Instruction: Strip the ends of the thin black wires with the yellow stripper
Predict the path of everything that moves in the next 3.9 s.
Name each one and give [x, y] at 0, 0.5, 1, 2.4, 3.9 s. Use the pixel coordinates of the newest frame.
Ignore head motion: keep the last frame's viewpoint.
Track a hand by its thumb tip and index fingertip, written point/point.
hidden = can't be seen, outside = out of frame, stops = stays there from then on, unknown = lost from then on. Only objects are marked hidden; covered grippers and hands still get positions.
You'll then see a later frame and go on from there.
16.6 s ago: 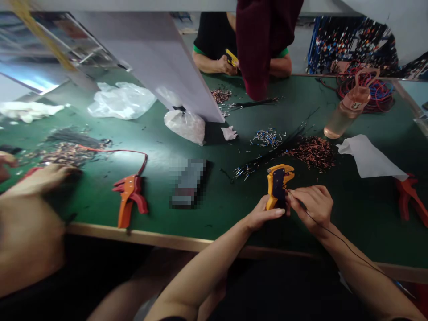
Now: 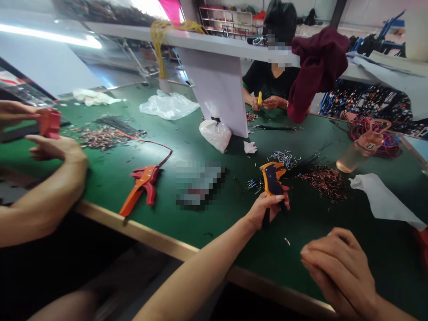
yellow and navy wire stripper: [272, 179] [280, 186] [286, 190] [278, 179] [291, 191]
thin black wire: [329, 207] [359, 248] [344, 252] [356, 244] [336, 252]
left hand: [283, 198]/[287, 190] [288, 211]/[294, 200] [291, 213]/[297, 208] [288, 210]/[290, 193] [298, 220]/[295, 219]
right hand: [311, 245]/[300, 250] [310, 202]/[304, 206] [307, 198]/[299, 196] [311, 195]/[304, 189] [301, 203]/[294, 203]

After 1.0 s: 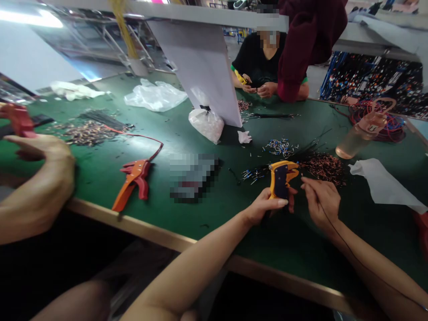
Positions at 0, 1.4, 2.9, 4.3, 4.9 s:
yellow and navy wire stripper: [281, 179] [272, 168] [287, 180] [278, 168] [285, 181]
thin black wire: [341, 239] [354, 231] [333, 240] [336, 217] [387, 247]
left hand: [286, 202]/[293, 197] [283, 199]/[286, 182] [294, 209]/[291, 208] [285, 195]/[289, 186] [288, 209]/[297, 198]
right hand: [303, 187]/[295, 185] [307, 183]/[300, 178] [297, 191]/[290, 192] [294, 186]/[293, 185] [316, 172]/[314, 174]

